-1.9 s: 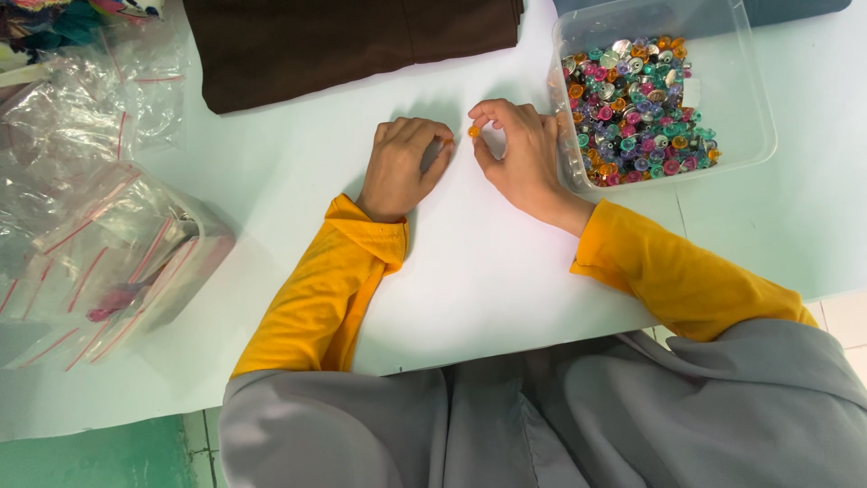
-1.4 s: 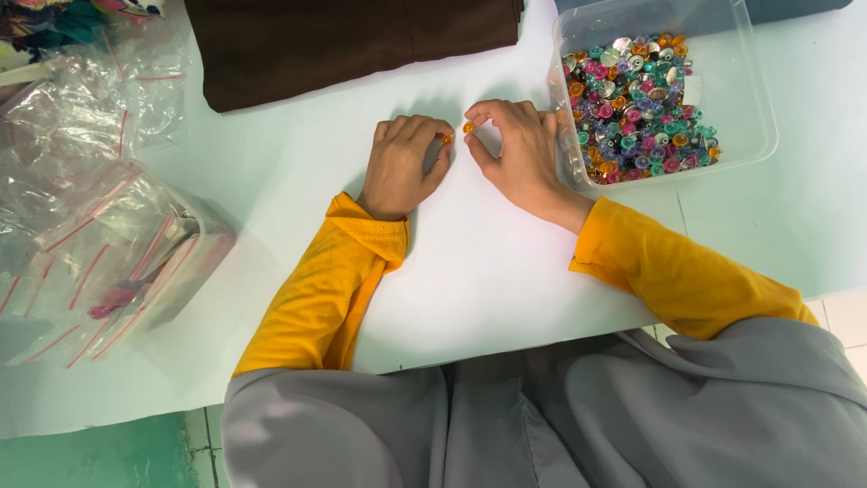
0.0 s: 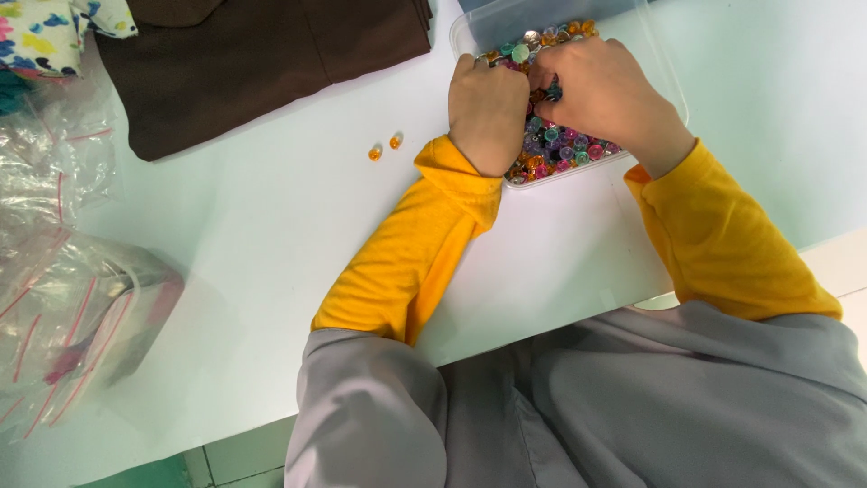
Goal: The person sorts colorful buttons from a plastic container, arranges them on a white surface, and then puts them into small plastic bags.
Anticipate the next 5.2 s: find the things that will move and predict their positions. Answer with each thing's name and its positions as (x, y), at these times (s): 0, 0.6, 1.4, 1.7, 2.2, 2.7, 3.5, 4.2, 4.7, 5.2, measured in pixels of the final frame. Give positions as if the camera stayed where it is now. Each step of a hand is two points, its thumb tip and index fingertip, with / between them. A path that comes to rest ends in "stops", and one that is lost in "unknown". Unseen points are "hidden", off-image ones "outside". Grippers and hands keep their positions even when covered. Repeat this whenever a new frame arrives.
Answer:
orange button: hidden hidden (447, 33) (314, 120) (319, 171) stops
orange button: hidden hidden hidden (426, 85) (340, 165) stops
left hand: (494, 107)/(508, 120) (499, 107)/(508, 119) (436, 45)/(446, 28) (305, 135)/(303, 124) (309, 185)/(306, 172) (312, 189)/(308, 172) (324, 187)/(312, 160) (509, 62)/(519, 83) (510, 62)/(527, 45) (462, 52)/(469, 20)
right hand: (545, 105)/(541, 91) (548, 81)/(537, 82) (533, 22)/(528, 23) (421, 88)/(413, 88) (335, 170)/(336, 171) (382, 142)/(363, 121) (388, 172)/(369, 146) (545, 73)/(542, 62) (553, 33)/(536, 32) (530, 34)/(515, 28)

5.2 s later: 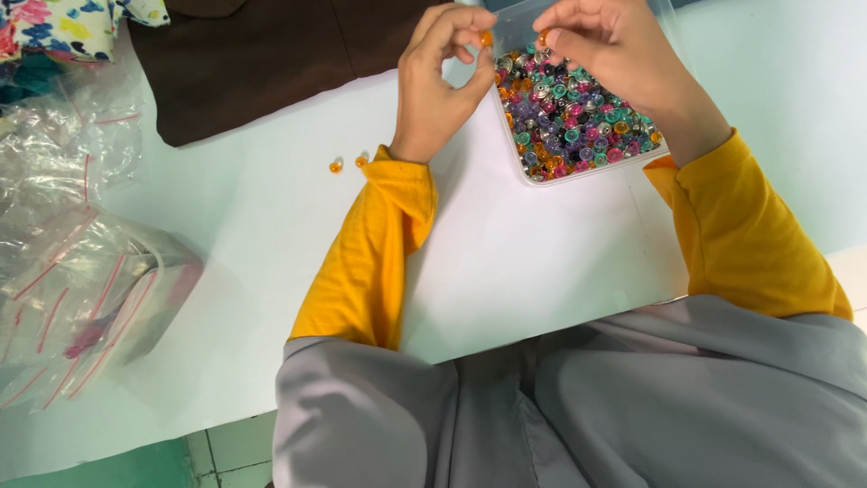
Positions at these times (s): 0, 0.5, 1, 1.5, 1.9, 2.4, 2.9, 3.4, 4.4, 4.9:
orange button: (486, 39) (384, 166) (398, 166) stops
orange button: (543, 38) (439, 171) (429, 156) (429, 153) stops
orange button: hidden hidden hidden hidden hidden hidden hidden hidden (529, 77) (398, 47)
left hand: (483, 52)/(492, 21) (376, 174)/(386, 165) (384, 174)/(389, 168) (388, 179)/(391, 162) (513, 114)/(533, 62) (518, 71)/(526, 95) (514, 65)/(528, 75) (513, 79)/(529, 78) (517, 86)/(534, 78) (397, 56)/(398, 36)
right hand: (550, 37)/(535, 31) (437, 178)/(429, 170) (425, 159)/(415, 142) (415, 167)/(407, 146) (537, 59)/(526, 45) (558, 87)/(551, 85) (554, 79)/(562, 92) (535, 91)/(546, 88) (541, 76)/(543, 74) (484, 43)/(487, 42)

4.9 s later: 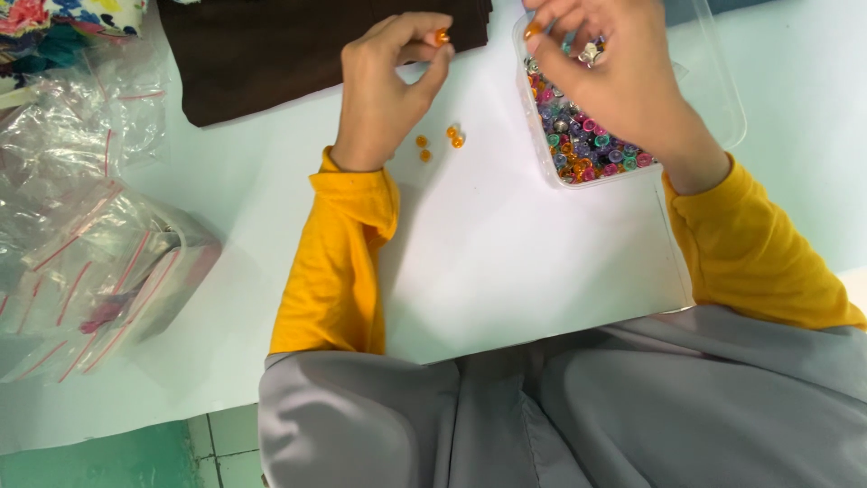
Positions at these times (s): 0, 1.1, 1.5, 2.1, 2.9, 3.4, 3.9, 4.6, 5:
orange button: (442, 37) (360, 172) stops
orange button: (532, 30) (393, 159) stops
left hand: (445, 45)/(448, 24) (355, 184)/(349, 162) (356, 185)/(354, 149) (358, 185)/(349, 146) (593, 135)/(603, 105) (564, 118)/(582, 62) (605, 64)/(612, 55) (627, 49)/(617, 38) (624, 20)/(605, 42)
right hand: (535, 36)/(539, 36) (390, 162)/(375, 141) (394, 157)/(389, 149) (398, 164)/(381, 139) (623, 106)/(616, 68) (614, 101)/(606, 44) (635, 42)/(625, 39) (650, 25)/(622, 10) outside/(621, 11)

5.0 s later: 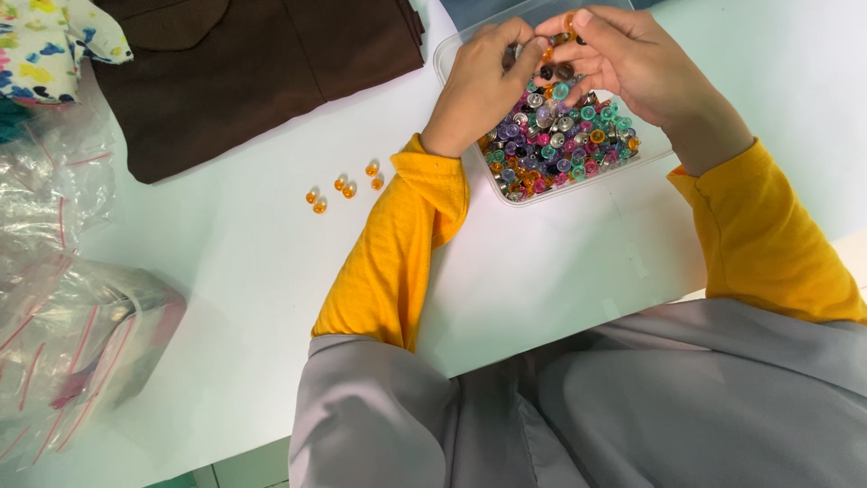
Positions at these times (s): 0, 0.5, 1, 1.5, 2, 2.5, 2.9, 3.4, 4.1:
small clear zip bag: hidden hidden hidden hidden hidden hidden (188, 220) (128, 193) (202, 208)
orange button: (547, 56) (539, 67) (532, 79) (434, 135) (353, 180) (285, 219) stops
orange button: (570, 23) (559, 53) hidden hidden hidden (287, 212) stops
left hand: (540, 42)/(528, 64) (542, 80)/(518, 85) (537, 86)/(525, 88) (217, 181)/(223, 176) (278, 228)/(262, 227) (241, 222)/(230, 220) (167, 208)/(110, 193) (142, 226)/(148, 226) (229, 231)/(229, 227)
right hand: (573, 19)/(537, 32) (559, 62)/(536, 66) (497, 18)/(494, 18) (210, 185)/(195, 171) (276, 206)/(278, 217) (238, 195)/(247, 197) (187, 242)/(178, 215) (103, 182)/(149, 191) (227, 177)/(226, 176)

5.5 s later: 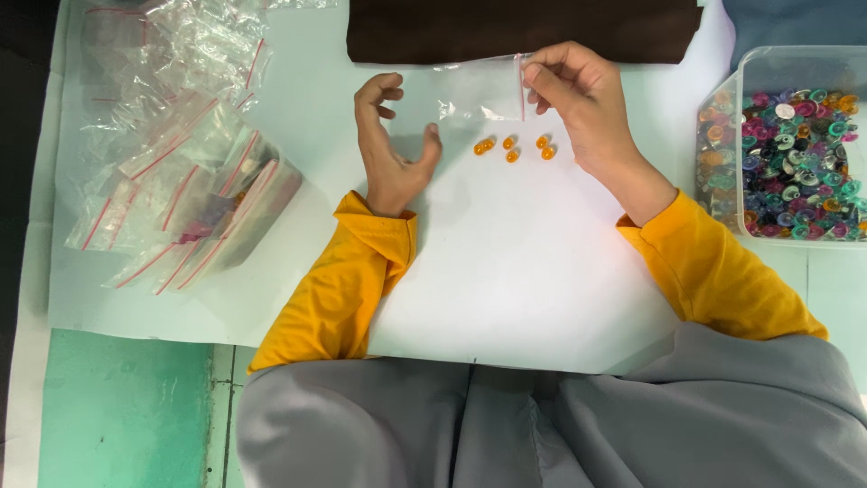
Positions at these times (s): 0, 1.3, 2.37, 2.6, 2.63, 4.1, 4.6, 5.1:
small clear zip bag: (481, 91) (435, 125) (436, 118) (435, 128) (441, 130) (446, 141) (449, 146) (459, 172)
orange button: (542, 142) hidden hidden hidden hidden (507, 164) (507, 124) (465, 146)
orange button: (547, 152) hidden hidden hidden hidden (534, 162) (512, 124) hidden
orange button: (480, 148) (479, 149) (453, 155) (447, 172) (443, 175) hidden hidden hidden
orange button: (488, 142) hidden (450, 144) (453, 162) (452, 165) hidden hidden hidden
left hand: (430, 130)/(395, 81) (467, 129)/(434, 94) (400, 87)/(434, 67) (405, 85)/(453, 75) (409, 90)/(460, 81) (420, 96)/(477, 95) (425, 102)/(482, 100) (452, 129)/(493, 146)
right hand: (530, 70)/(528, 73) (486, 148)/(478, 151) (524, 148)/(511, 151) (508, 144)/(498, 147) (509, 133)/(499, 134) (537, 164)/(517, 167) (500, 131)/(482, 122) (477, 144)/(471, 131)

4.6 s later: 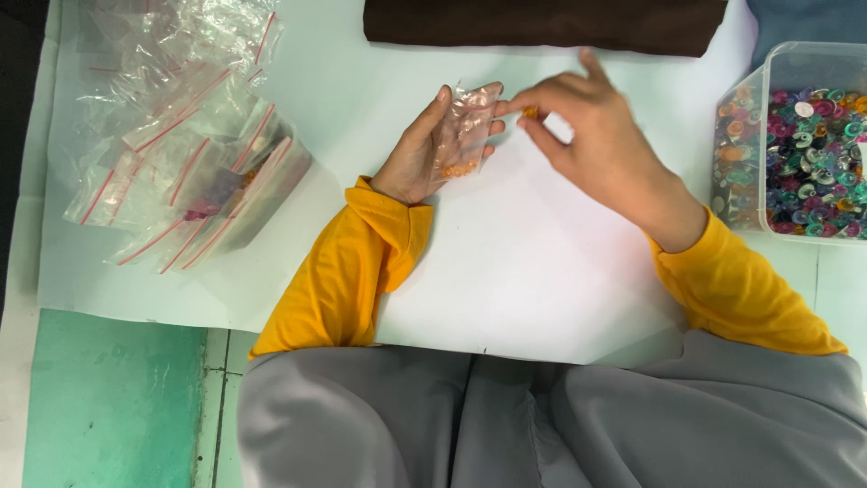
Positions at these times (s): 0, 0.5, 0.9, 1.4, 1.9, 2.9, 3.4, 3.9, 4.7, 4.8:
small clear zip bag: (463, 134) (473, 161) (465, 141) (479, 149) (482, 157) (481, 160) (475, 140) (508, 104) (499, 106) (501, 109)
orange button: (635, 135) (635, 135) hidden hidden hidden (507, 123) hidden hidden hidden hidden
orange button: (528, 113) (482, 134) hidden hidden hidden hidden hidden hidden hidden hidden
left hand: (442, 87)/(498, 89) (470, 116)/(509, 136) (448, 81)/(500, 101) (468, 103)/(515, 116) (472, 118)/(521, 132) (470, 117)/(519, 136) (431, 98)/(498, 90) (497, 129)/(498, 137) (491, 132)/(482, 140) (492, 134)/(482, 144)
right hand: (519, 120)/(502, 110) (497, 131)/(492, 119) (588, 149)/(590, 121) (553, 127)/(554, 125) (524, 103)/(510, 102) (507, 129)/(505, 121) (481, 177)/(480, 144) (508, 132)/(510, 137) (523, 141)/(518, 130) (525, 140)/(516, 128)

